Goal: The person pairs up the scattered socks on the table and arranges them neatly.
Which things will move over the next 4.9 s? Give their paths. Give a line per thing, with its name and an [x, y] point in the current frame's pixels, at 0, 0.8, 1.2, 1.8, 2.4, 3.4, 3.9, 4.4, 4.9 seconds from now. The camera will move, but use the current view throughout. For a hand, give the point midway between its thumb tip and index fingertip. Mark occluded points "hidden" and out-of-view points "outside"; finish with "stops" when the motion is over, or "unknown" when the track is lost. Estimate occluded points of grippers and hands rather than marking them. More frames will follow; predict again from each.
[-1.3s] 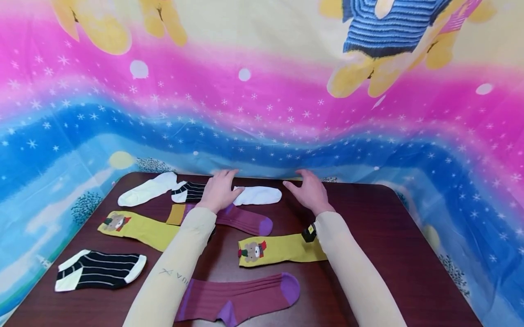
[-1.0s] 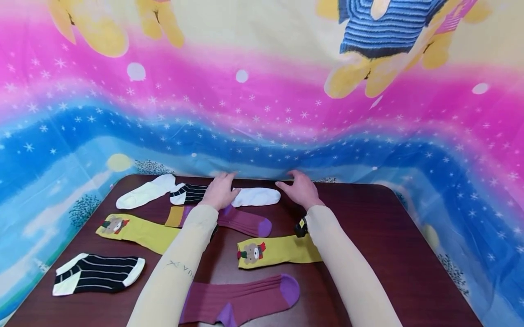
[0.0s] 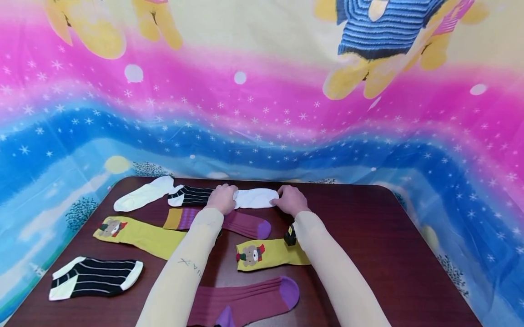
white ankle sock: [254, 198] [254, 198] [255, 197] [260, 189] [268, 190] [293, 196] [304, 197] [316, 196] [331, 188]
left hand: [238, 195] [237, 198] [238, 195] [240, 182] [250, 188] [273, 197] [283, 199] [296, 200] [310, 191]
right hand: [277, 199] [275, 199] [275, 197] [285, 188] [296, 186] [322, 191] [333, 191] [346, 191] [362, 184]

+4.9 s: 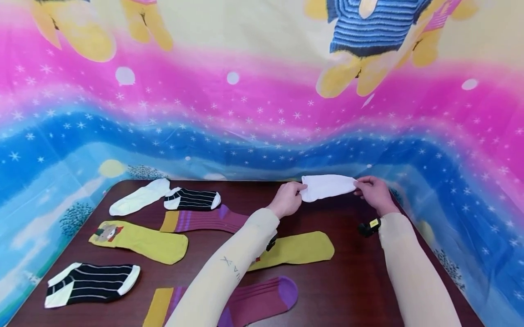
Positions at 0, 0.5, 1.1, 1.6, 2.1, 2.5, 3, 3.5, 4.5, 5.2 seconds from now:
white ankle sock: [327, 186] [338, 182] [342, 198] [336, 202] [332, 193] [329, 195] stops
left hand: [307, 190] [317, 188] [323, 204] [319, 208] [319, 209] [317, 209] [317, 200] [314, 194] [284, 186] [257, 185]
right hand: [358, 182] [370, 175] [372, 190] [366, 199] [358, 197] [355, 196] [354, 191] [351, 181] [329, 177] [303, 187]

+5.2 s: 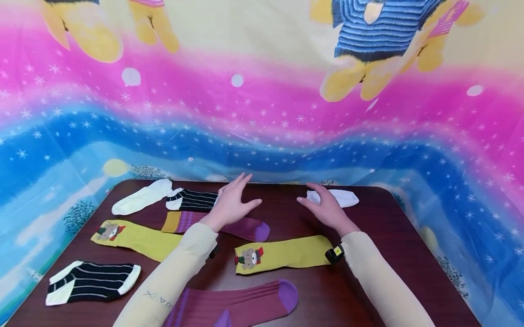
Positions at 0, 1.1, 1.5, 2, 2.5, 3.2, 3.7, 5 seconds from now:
white ankle sock: [142, 197] [142, 197] [142, 197] [142, 197] [142, 197] [145, 195] hidden [153, 194]
left hand: [259, 188] [193, 182] [167, 181] [149, 167] [143, 180] [136, 206] unknown
right hand: [306, 190] [250, 189] [231, 184] [201, 169] [184, 173] [181, 191] [173, 205] [173, 194]

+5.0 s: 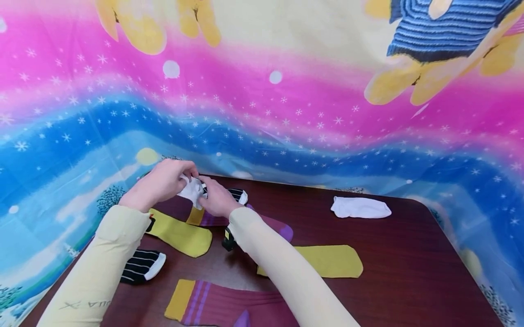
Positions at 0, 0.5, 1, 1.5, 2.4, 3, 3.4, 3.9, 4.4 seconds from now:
white ankle sock: [191, 190] [200, 195] [208, 193] [218, 196] [257, 202] [285, 210] [288, 212] [297, 198] [301, 192]
left hand: [191, 179] [198, 176] [195, 175] [198, 183] [233, 195] [263, 202] [279, 199] [284, 187] [289, 182]
right hand: [200, 187] [208, 194] [223, 191] [237, 188] [277, 187] [282, 187] [284, 190] [288, 202] [296, 210]

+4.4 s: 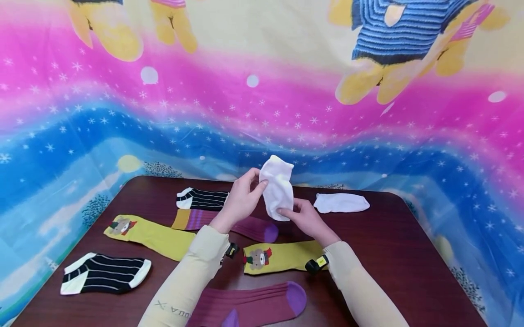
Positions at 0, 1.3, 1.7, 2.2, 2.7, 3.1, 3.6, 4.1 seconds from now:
white ankle sock: [277, 187] [305, 192] [317, 193] [331, 190] [347, 182] [350, 182] [348, 191] [345, 200]
left hand: [270, 181] [284, 190] [292, 193] [304, 190] [317, 185] [322, 184] [323, 195] [323, 206]
right hand: [280, 208] [330, 191] [343, 189] [360, 187] [378, 179] [383, 176] [378, 185] [374, 199]

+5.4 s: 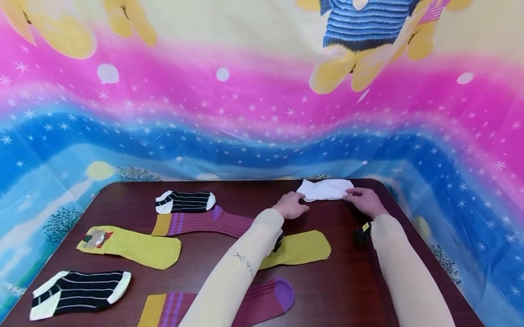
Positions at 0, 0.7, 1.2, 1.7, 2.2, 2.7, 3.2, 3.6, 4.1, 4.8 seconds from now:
left hand: [310, 202] [304, 184] [290, 178] [271, 180] [242, 184] [208, 185] [182, 183] [168, 181] [166, 178] [169, 187]
right hand: [349, 194] [347, 179] [335, 174] [318, 174] [299, 180] [281, 185] [260, 182] [241, 180] [225, 177] [219, 190]

